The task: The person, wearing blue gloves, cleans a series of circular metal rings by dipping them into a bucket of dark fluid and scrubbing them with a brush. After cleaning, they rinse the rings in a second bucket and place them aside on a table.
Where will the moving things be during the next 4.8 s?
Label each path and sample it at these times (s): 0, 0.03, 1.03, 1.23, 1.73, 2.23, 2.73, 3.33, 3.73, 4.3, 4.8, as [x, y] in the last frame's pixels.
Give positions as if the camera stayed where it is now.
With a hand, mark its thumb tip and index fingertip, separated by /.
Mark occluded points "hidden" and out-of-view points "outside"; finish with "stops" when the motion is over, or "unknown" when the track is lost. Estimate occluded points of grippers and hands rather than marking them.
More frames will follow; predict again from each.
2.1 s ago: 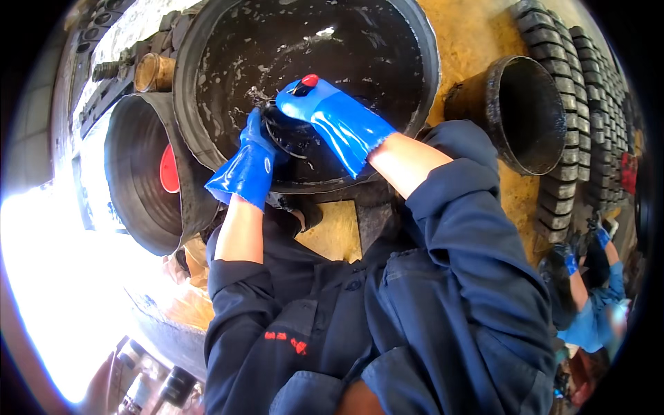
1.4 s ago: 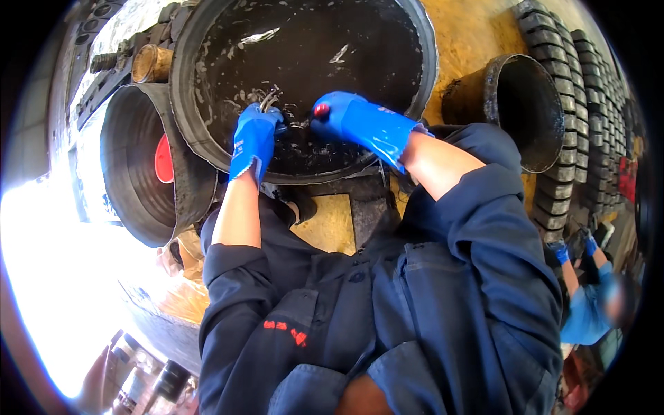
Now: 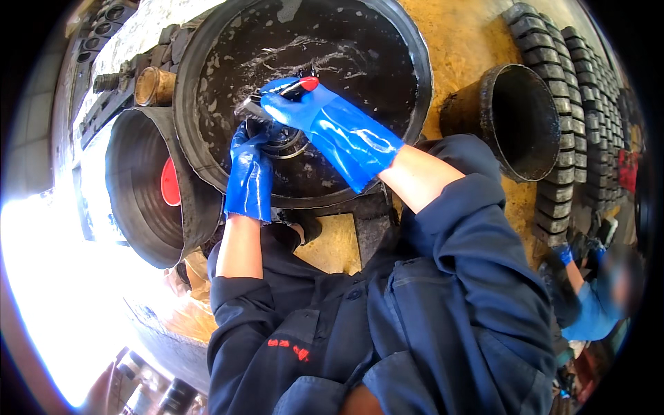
brush with red-tipped black handle: [280, 95] [282, 95] [306, 78] [313, 80] [341, 90] [305, 97] [303, 97] [322, 80] [317, 84] [313, 72] [323, 93]
bunch of metal rings: [278, 133] [280, 133] [266, 113] [265, 122] [259, 119] [261, 122] [262, 131] [263, 128] [266, 127] [279, 137] [301, 135]
left hand: [266, 130]/[259, 109] [267, 130]/[260, 109] [259, 129]/[250, 110] [258, 135]/[251, 114] [246, 129]/[238, 110] [240, 124]/[247, 114] [240, 127]/[250, 120] [229, 129]/[245, 120] [235, 125]/[254, 117] [286, 135]/[290, 130] [284, 138]/[286, 118]
right hand: [265, 102]/[267, 106] [270, 97]/[271, 104] [292, 85]/[302, 92] [300, 81]/[309, 92] [325, 93]/[333, 96] [297, 102]/[310, 110] [293, 110]/[306, 115] [305, 90]/[314, 97] [303, 94]/[313, 101] [300, 73]/[307, 85] [306, 114]/[308, 124]

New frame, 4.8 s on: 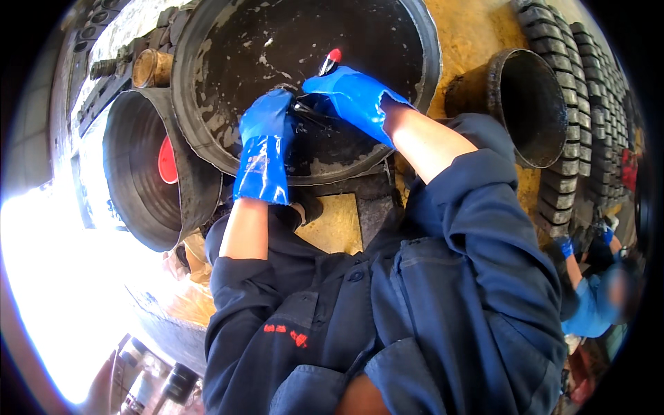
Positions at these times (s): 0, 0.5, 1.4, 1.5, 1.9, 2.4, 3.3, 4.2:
brush with red-tipped black handle: [328, 67] [335, 71] [299, 84] [297, 87] [337, 68] [295, 97] [295, 96] [319, 62]
bunch of metal rings: [304, 110] [299, 109] [285, 125] [281, 127] [288, 109] [281, 128] [281, 124] [271, 103]
left hand: [286, 114]/[289, 93] [271, 98]/[286, 101] [283, 119]/[288, 106] [284, 124]/[288, 106] [283, 118]/[287, 102] [257, 94]/[282, 100] [259, 93]/[279, 98] [272, 126]/[272, 107]
right hand: [310, 88]/[312, 99] [314, 85]/[310, 96] [285, 91]/[294, 100] [280, 101]/[292, 105] [320, 76]/[325, 80] [285, 109]/[291, 112] [285, 106]/[292, 108] [308, 68]/[313, 73]

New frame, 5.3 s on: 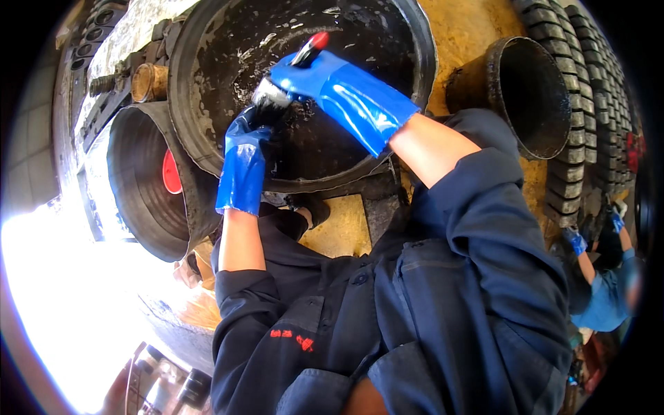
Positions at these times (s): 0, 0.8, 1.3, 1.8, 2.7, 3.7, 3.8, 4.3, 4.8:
brush with red-tipped black handle: [293, 71] [322, 82] [319, 77] [314, 75] [288, 67] [302, 48] [281, 54] [318, 77] [328, 70]
bunch of metal rings: [267, 119] [247, 82] [268, 78] [270, 98] [265, 105] [262, 117] [259, 122] [248, 111] [276, 114]
large thin metal ring: hidden [250, 80] [269, 69] [266, 94] hidden hidden hidden [246, 107] hidden
left hand: [273, 126]/[266, 103] [235, 109]/[220, 90] [271, 101]/[267, 84] [251, 118]/[259, 105] [263, 117]/[268, 109] [225, 106]/[247, 106] [217, 113]/[242, 110] [204, 115]/[231, 102] [281, 113]/[286, 115]
right hand: [277, 77]/[284, 88] [292, 87]/[313, 97] [290, 93]/[296, 91] [302, 98]/[303, 95] [280, 59]/[279, 60] [280, 52]/[285, 57] [262, 61]/[269, 73] [299, 83]/[307, 87] [322, 82]/[333, 79]

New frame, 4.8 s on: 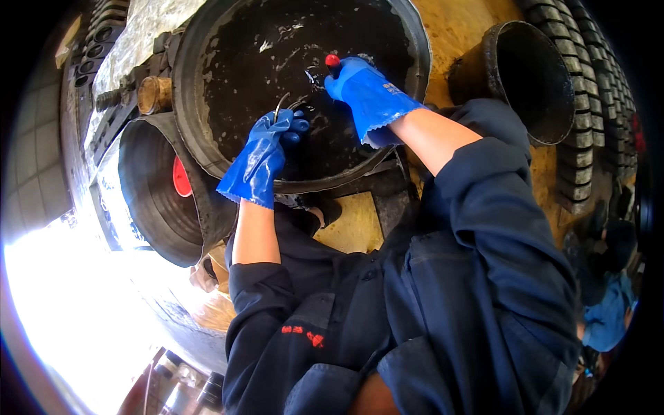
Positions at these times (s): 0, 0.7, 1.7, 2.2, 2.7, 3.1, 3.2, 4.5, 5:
brush with red-tipped black handle: [333, 68] [295, 60] [289, 59] [322, 79] [314, 77] [327, 76] [338, 71] [308, 70] [350, 55]
bunch of metal rings: [285, 114] [279, 111] [271, 112] [258, 98] [285, 106] [277, 110] [274, 106] [256, 110] [281, 98]
left hand: [290, 114]/[295, 115] [255, 107]/[252, 98] [250, 104]/[253, 101] [223, 102]/[230, 92] [255, 102]/[274, 97] [264, 100]/[279, 102] [267, 100]/[279, 103] [231, 105]/[238, 96] [252, 93]/[263, 82]
right hand: [328, 81]/[339, 77] [281, 65]/[286, 75] [273, 67]/[282, 74] [297, 89]/[314, 93] [307, 93]/[310, 87] [321, 90]/[328, 81] [328, 84]/[338, 75] [290, 81]/[301, 90] [332, 59]/[337, 61]

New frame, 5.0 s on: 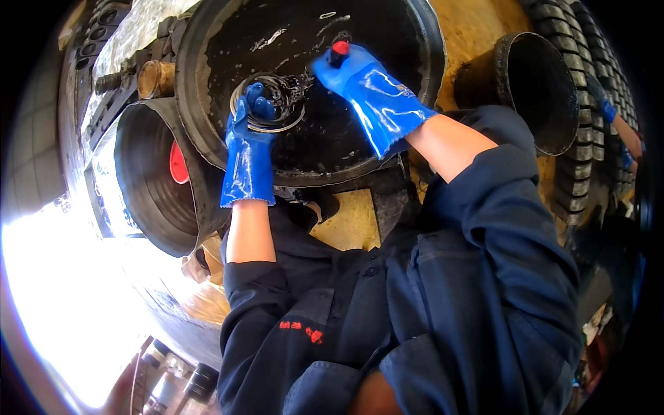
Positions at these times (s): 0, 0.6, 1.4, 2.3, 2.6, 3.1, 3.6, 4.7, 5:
brush with red-tipped black handle: [336, 57] [281, 106] hidden [257, 70] stops
bunch of metal rings: [268, 103] [249, 128] [249, 109] [259, 103] [259, 117] [267, 108] [231, 88] [272, 292] [264, 277]
large thin metal ring: hidden hidden hidden [252, 98] [257, 114] [291, 60] [322, 100] [353, 80] [365, 75]
left hand: [239, 99]/[249, 87] [225, 119]/[236, 107] [202, 115]/[220, 95] [212, 113]/[229, 96] [222, 108]/[233, 99] [231, 104]/[248, 95] [217, 122]/[226, 112] [268, 320]/[270, 319] [251, 311]/[255, 307]
right hand: [318, 62]/[323, 64] [265, 126]/[278, 129] [288, 43]/[301, 41] [280, 74]/[290, 78] [264, 90]/[270, 94] [326, 47]/[326, 49] [345, 92]/[346, 90] [358, 77]/[359, 72] [364, 75]/[365, 71]

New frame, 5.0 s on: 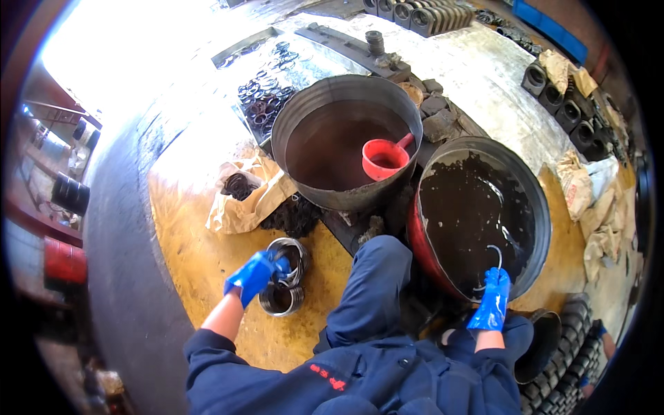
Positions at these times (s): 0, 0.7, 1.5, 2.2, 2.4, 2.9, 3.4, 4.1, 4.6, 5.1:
large thin metal ring: [489, 269] [486, 267] [498, 249] [501, 182] [425, 128] [238, 278] [268, 309] [274, 299] stops
left hand: [280, 264]/[282, 266] [265, 138]/[267, 135] [472, 185]/[473, 184] [484, 173]/[487, 177] [412, 129]/[409, 129] [226, 286]/[229, 284] [265, 320]/[267, 317] [271, 310]/[280, 316] [270, 311]/[280, 314] [268, 317]/[273, 324]
right hand: [490, 268]/[489, 267] [489, 272]/[489, 271] [506, 250]/[501, 250] [518, 234]/[510, 232] [498, 237]/[495, 236] [455, 258]/[456, 252] [470, 259]/[471, 256] [472, 260]/[474, 259] [475, 262]/[476, 260] [469, 261]/[471, 259]

